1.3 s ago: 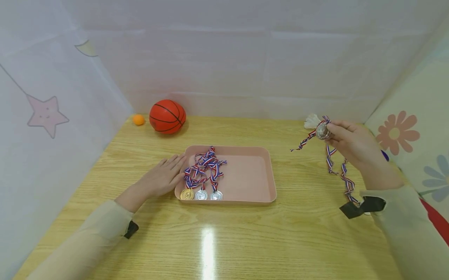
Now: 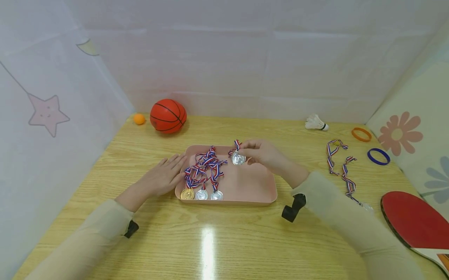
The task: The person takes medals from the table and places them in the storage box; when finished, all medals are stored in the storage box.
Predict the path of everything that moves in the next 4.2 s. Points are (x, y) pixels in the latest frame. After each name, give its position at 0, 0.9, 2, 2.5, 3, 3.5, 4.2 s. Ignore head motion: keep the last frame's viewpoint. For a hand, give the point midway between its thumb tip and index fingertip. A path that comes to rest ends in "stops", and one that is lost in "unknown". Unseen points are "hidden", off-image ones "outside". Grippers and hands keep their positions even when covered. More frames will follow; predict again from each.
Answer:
silver medal with striped ribbon: (238, 158) (232, 194) stops
right hand: (233, 153) (227, 190) (236, 178) (285, 158) (337, 176) (352, 203) (352, 195)

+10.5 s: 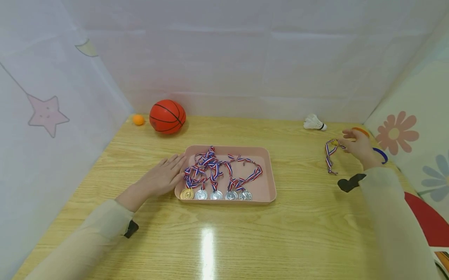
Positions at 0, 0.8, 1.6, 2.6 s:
gold medal with striped ribbon: (335, 143) hidden (334, 150) (320, 144)

